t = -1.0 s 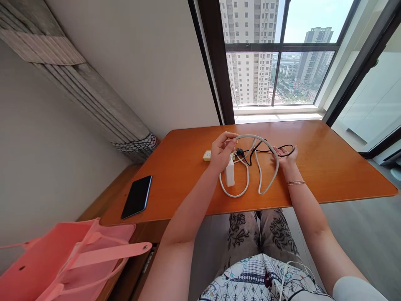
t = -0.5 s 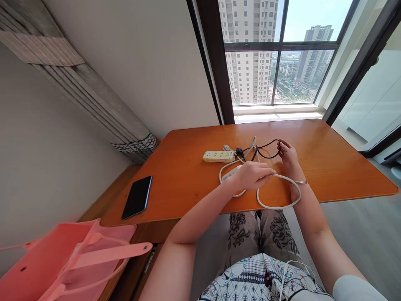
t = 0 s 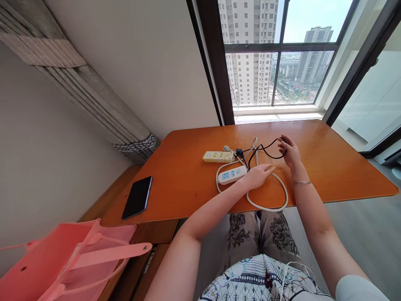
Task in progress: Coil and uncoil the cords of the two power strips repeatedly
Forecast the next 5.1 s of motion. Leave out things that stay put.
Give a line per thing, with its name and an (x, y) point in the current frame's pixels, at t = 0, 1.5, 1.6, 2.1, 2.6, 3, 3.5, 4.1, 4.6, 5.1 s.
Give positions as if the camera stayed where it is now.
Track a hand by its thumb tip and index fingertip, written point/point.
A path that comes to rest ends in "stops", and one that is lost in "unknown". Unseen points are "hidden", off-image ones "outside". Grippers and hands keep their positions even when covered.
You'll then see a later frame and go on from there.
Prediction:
yellowed power strip with black cord: (218, 156) (211, 154) (210, 154) (217, 155) (220, 154) (222, 151) (222, 151) (217, 151) (219, 149) (210, 147)
left hand: (268, 175)/(273, 173) (231, 145)/(234, 144) (231, 145)/(233, 144) (255, 155)/(241, 145) (248, 155)/(244, 145) (243, 153)/(244, 142) (243, 156)/(244, 144) (239, 144)/(240, 148) (210, 123)/(214, 126) (184, 120)/(187, 124)
right hand: (281, 143)/(282, 137) (278, 145)/(279, 146) (289, 141)/(288, 145) (280, 142)/(280, 145) (284, 141)/(284, 144) (278, 143)/(278, 146) (301, 137)/(297, 140) (316, 139)/(317, 133) (290, 144)/(290, 142) (304, 144)/(305, 146)

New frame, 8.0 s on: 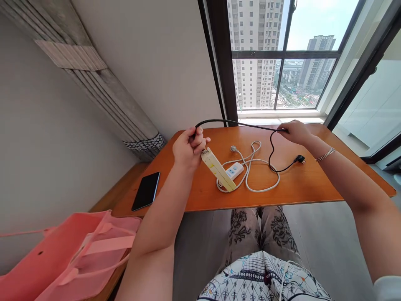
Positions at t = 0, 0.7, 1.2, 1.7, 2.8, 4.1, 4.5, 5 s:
yellowed power strip with black cord: (219, 170) (203, 171) (212, 173) (233, 174) (253, 184) (253, 186) (254, 188) (257, 191)
left hand: (196, 123)/(199, 134) (164, 127)/(173, 137) (179, 132)/(185, 142) (223, 142)/(225, 149) (260, 154)/(260, 159) (255, 142)/(257, 156) (256, 141)/(252, 157) (235, 137)/(237, 154)
right hand: (280, 132)/(279, 133) (329, 86)/(333, 96) (322, 101)/(318, 107) (301, 180)/(287, 160) (262, 166)/(259, 155) (263, 143)/(260, 139) (266, 141)/(261, 144) (276, 149)/(267, 149)

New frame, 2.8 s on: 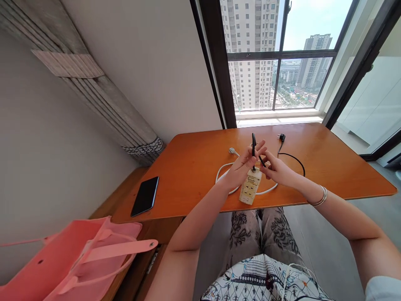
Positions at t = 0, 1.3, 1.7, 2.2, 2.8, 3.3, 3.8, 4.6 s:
yellowed power strip with black cord: (250, 186) (250, 188) (251, 191) (255, 193) (253, 186) (247, 182) (250, 186) (249, 194)
left hand: (256, 156)/(256, 161) (250, 144)/(253, 158) (251, 143)/(249, 160) (231, 139)/(234, 157) (237, 140)/(239, 159) (232, 146)/(238, 157) (247, 152)/(251, 158) (248, 159)/(248, 174)
right hand: (260, 167)/(257, 156) (259, 145)/(255, 141) (261, 142)/(257, 146) (272, 150)/(265, 150) (268, 167)/(264, 159) (273, 176)/(265, 166) (260, 177)/(254, 176) (258, 166)/(255, 147)

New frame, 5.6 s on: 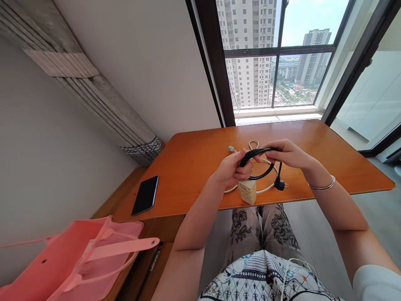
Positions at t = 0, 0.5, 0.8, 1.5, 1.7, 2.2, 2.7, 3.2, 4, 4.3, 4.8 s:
left hand: (249, 149)/(253, 164) (239, 141)/(236, 158) (237, 139)/(235, 157) (238, 143)/(237, 162) (239, 146)/(238, 164) (245, 147)/(241, 164) (251, 146)/(244, 163) (253, 152)/(246, 167) (236, 138)/(236, 156) (228, 139)/(229, 154) (225, 140)/(227, 157)
right hand: (263, 154)/(259, 159) (267, 157)/(262, 155) (264, 165)/(264, 165) (264, 167)/(261, 162) (265, 159)/(266, 156) (266, 142)/(269, 143) (260, 146)/(264, 147) (260, 149)/(261, 148) (256, 174)/(257, 177) (270, 180)/(269, 176) (274, 179)/(276, 178)

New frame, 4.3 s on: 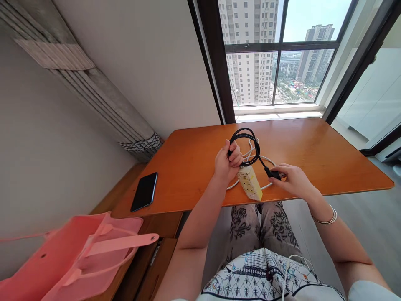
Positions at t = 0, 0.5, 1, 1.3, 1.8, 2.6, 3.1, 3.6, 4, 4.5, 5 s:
yellowed power strip with black cord: (250, 182) (252, 183) (252, 181) (251, 174) (270, 168) (279, 154) (275, 154) (276, 148) (274, 148) (275, 145) (290, 135)
left hand: (228, 136)/(229, 152) (226, 137)/(227, 155) (227, 132)/(229, 152) (222, 127)/(228, 150) (229, 134)/(228, 152) (235, 145)/(241, 161) (254, 153)/(252, 165) (252, 152)/(254, 161) (254, 153)/(253, 161) (259, 159)/(261, 158) (259, 169)/(260, 167)
right hand: (271, 178)/(269, 174) (275, 178)/(276, 176) (263, 181)/(261, 174) (253, 194)/(254, 177) (286, 171)/(289, 156) (276, 156)/(260, 158) (270, 153)/(266, 163) (273, 148)/(272, 147) (273, 145)/(271, 146) (274, 146)/(272, 141) unknown

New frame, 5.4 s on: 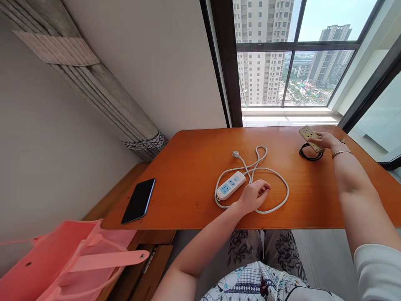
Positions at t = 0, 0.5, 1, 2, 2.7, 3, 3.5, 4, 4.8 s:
white power strip with white cord: (231, 186) (231, 186) (231, 186) (231, 186) (232, 173) (242, 183) (256, 218) (247, 197) (252, 230)
left hand: (269, 192)/(271, 191) (270, 194)/(272, 196) (270, 194)/(271, 196) (256, 181)/(259, 177) (236, 177)/(230, 161) (251, 186)/(238, 167) (256, 181)/(259, 183) (224, 155)/(233, 141) (266, 190)/(270, 195)
right hand: (308, 140)/(309, 134) (309, 140)/(314, 135) (304, 153)/(303, 153) (273, 203)/(270, 194) (288, 209)/(289, 199) (290, 174)/(294, 160) (280, 161)/(279, 157) (280, 189)/(280, 182) (267, 200)/(266, 180)

